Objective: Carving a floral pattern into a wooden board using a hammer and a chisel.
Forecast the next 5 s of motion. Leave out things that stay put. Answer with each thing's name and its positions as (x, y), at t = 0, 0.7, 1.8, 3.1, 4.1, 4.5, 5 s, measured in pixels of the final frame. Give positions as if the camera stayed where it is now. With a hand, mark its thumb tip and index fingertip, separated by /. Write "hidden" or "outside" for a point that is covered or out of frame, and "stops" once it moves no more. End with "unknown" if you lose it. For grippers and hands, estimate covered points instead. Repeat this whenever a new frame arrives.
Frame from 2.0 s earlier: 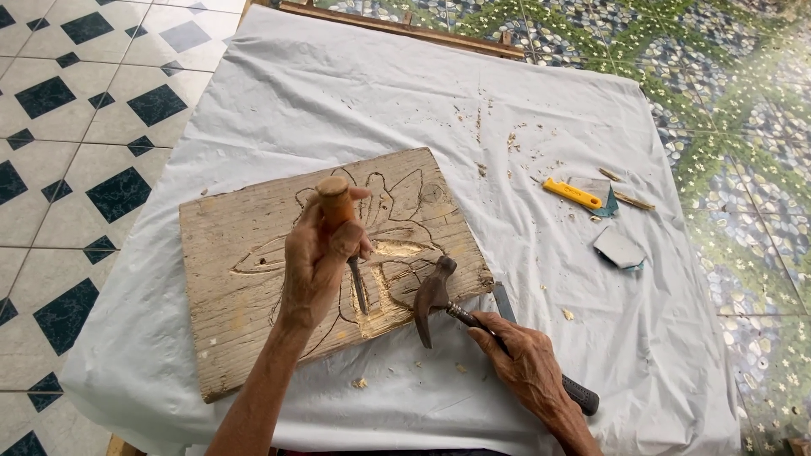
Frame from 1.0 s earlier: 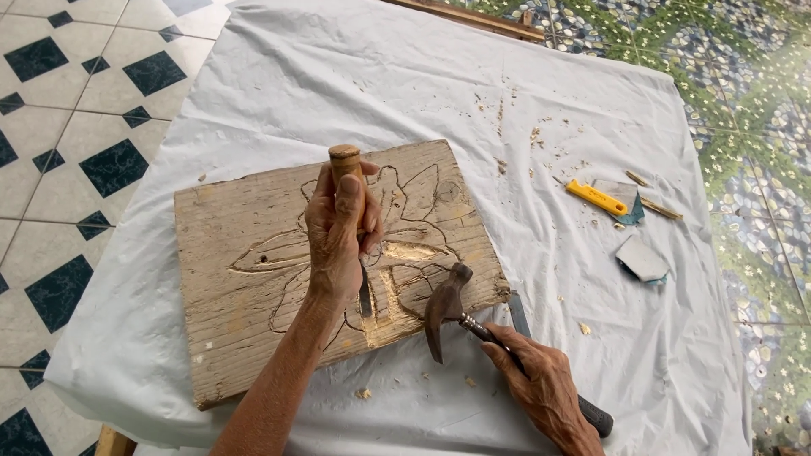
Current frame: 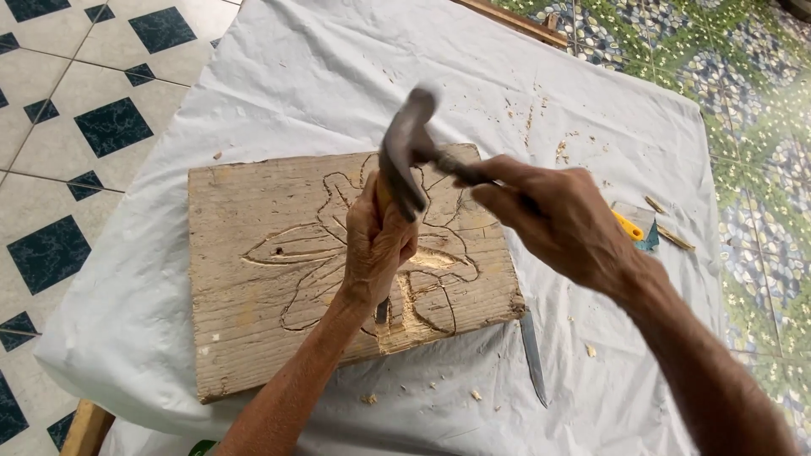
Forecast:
claw hammer with black grip: (501, 189) (495, 141) (503, 141) (540, 251) (509, 181) (516, 235) (513, 280)
left hand: (406, 203)/(411, 190) (414, 199)/(411, 198) (409, 192)/(411, 186) (398, 199)/(403, 194) (432, 202)/(435, 181) (389, 175)/(391, 177) (415, 199)/(413, 183)
right hand: (483, 198)/(460, 179) (475, 157)/(450, 157) (482, 147)/(461, 158) (522, 245)/(501, 243) (488, 181)/(475, 184) (499, 234)/(489, 224) (488, 272)/(484, 256)

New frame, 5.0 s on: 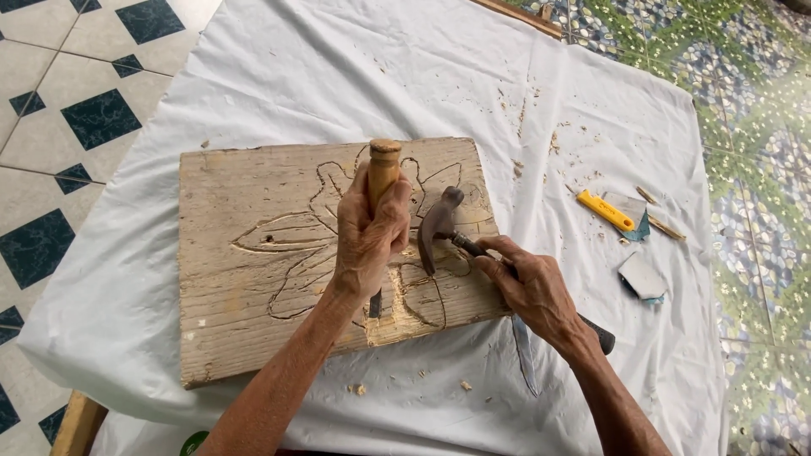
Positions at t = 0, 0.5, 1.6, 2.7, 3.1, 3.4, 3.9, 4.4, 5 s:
wood-handled chisel: (380, 228) (398, 228) (397, 229) (379, 232) (334, 223) (321, 216) (319, 220) (318, 219) (339, 226)
claw hammer with black grip: (504, 269) (519, 177) (534, 166) (486, 211) (493, 271) (484, 275) stops
left hand: (404, 187)/(403, 171) (429, 189)/(430, 181) (428, 191)/(430, 189) (399, 173)/(400, 187) (300, 159)/(323, 165) (277, 158)/(302, 159) (277, 161)/(302, 161) (284, 154)/(308, 176) (327, 167)/(349, 162)
right hand: (480, 261)/(475, 245) (507, 174)/(483, 162) (511, 146)/(487, 157) (467, 191)/(450, 188) (463, 263)/(464, 243) (399, 330)/(394, 315) (361, 337)/(367, 335) (365, 365)/(375, 365) (449, 314)/(445, 308)

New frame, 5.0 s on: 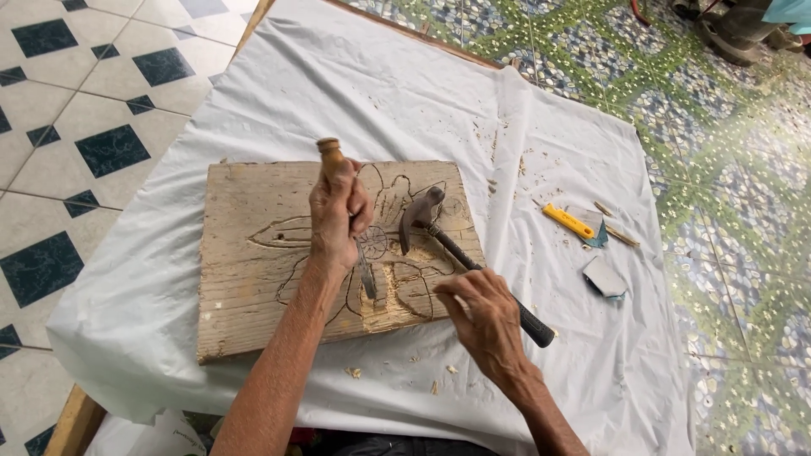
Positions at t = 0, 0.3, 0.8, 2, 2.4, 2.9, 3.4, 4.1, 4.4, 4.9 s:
wood-handled chisel: (350, 219) (359, 224) (370, 222) (374, 225) (376, 226) (374, 226) (378, 226) (397, 229) stops
claw hammer with black grip: (471, 265) (471, 264) (473, 265) (501, 156) (491, 111) (487, 150) (513, 155) (506, 167) (503, 170) (504, 151)
left hand: (343, 169)/(358, 168) (364, 172)/(374, 174) (389, 184)/(392, 178) (398, 180)/(394, 178) (400, 183)/(398, 181) (396, 178)/(392, 181) (399, 182)/(396, 182) (434, 192)/(427, 183) (432, 186)/(425, 186) (424, 183)/(417, 191)
right hand: (443, 294)/(440, 289) (468, 282)/(467, 278) (472, 279)/(468, 277) (491, 166)/(491, 146) (479, 112)/(467, 102) (468, 156)/(457, 153) (492, 151)/(484, 151) (487, 167)/(477, 164) (482, 171)/(474, 170) (487, 154)/(479, 150)

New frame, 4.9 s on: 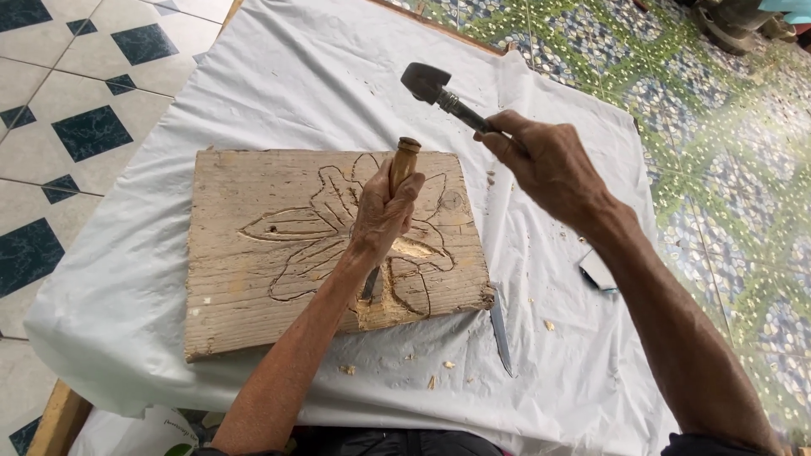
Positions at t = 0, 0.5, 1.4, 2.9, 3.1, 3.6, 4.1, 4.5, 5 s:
wood-handled chisel: (387, 220) (386, 220) (367, 218) (366, 221) (366, 221) (365, 224) (345, 217) (327, 210) (323, 208)
claw hammer with black grip: (504, 141) (501, 168) (494, 142) (485, 127) (482, 149) (482, 143) (489, 238) (476, 250) (476, 250)
left hand: (420, 173)/(412, 180) (415, 172)/(411, 175) (397, 171)/(391, 169) (390, 167)/(384, 177) (391, 169)/(383, 180) (388, 169)/(382, 182) (348, 159)/(349, 164) (315, 159)/(319, 175) (312, 163)/(313, 180)
right hand: (487, 144)/(478, 139) (484, 165)/(474, 165) (486, 152)/(473, 140) (472, 130)/(461, 131) (468, 156)/(456, 154) (465, 145)/(455, 146) (476, 239)/(474, 232) (403, 301)/(396, 288) (364, 303)/(370, 304)

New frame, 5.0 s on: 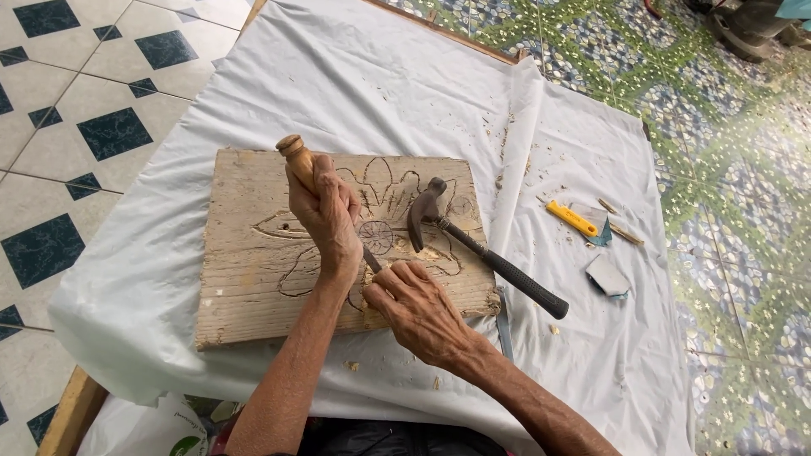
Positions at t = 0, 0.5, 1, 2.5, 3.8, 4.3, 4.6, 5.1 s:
wood-handled chisel: (333, 206) (338, 208) (351, 213) (362, 217) (374, 221) (375, 222) (376, 222) (330, 217)
claw hammer with black grip: (482, 251) (482, 251) (482, 251) (482, 250) (479, 123) (471, 144) (470, 161) (468, 243)
left hand: (324, 163)/(325, 179) (326, 162)/(327, 171) (350, 163)/(358, 167) (375, 169)/(372, 167) (395, 177)/(395, 173) (400, 171)/(392, 176) (399, 170)/(392, 176) (314, 168)/(320, 173)
right hand: (371, 300)/(377, 300) (404, 330)/(403, 329) (453, 282)/(447, 279) (482, 260)/(490, 248) (476, 134)/(472, 139) (466, 157)/(452, 149) (457, 165)/(449, 164) (463, 253)/(469, 240)

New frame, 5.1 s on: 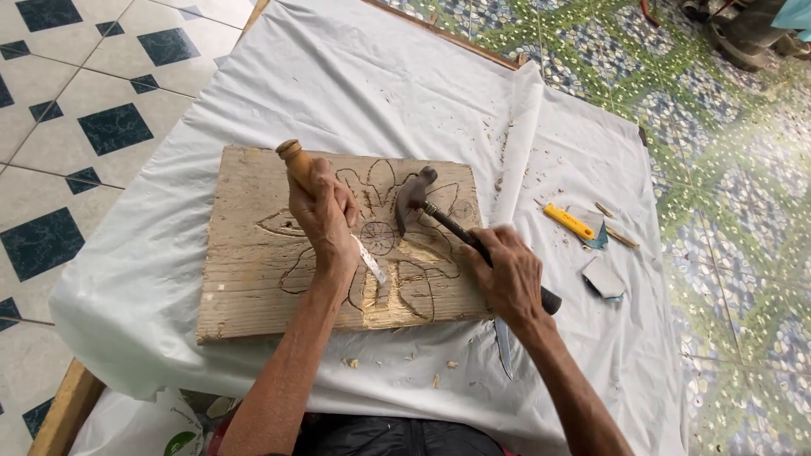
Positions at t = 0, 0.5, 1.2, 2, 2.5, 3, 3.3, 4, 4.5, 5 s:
wood-handled chisel: (336, 213) (312, 181) (311, 173) (312, 173) (321, 174) (322, 175) (334, 178) (338, 176) (358, 179) (374, 197)
left hand: (321, 164)/(326, 169) (288, 129)/(271, 113) (280, 120)/(298, 127) (289, 116)/(304, 126) (300, 116)/(319, 124) (307, 117)/(323, 125) (327, 121)/(336, 132) (331, 120)/(342, 131) (354, 124)/(366, 127) (372, 144)/(391, 145)
right hand: (465, 251)/(471, 238) (369, 302)/(369, 302) (402, 293)/(409, 291) (397, 304)/(375, 301) (406, 296)/(386, 293) (397, 322)/(387, 298) (402, 317)/(392, 294) (399, 316)/(394, 285) (400, 310)/(399, 283) (402, 311)/(403, 283)

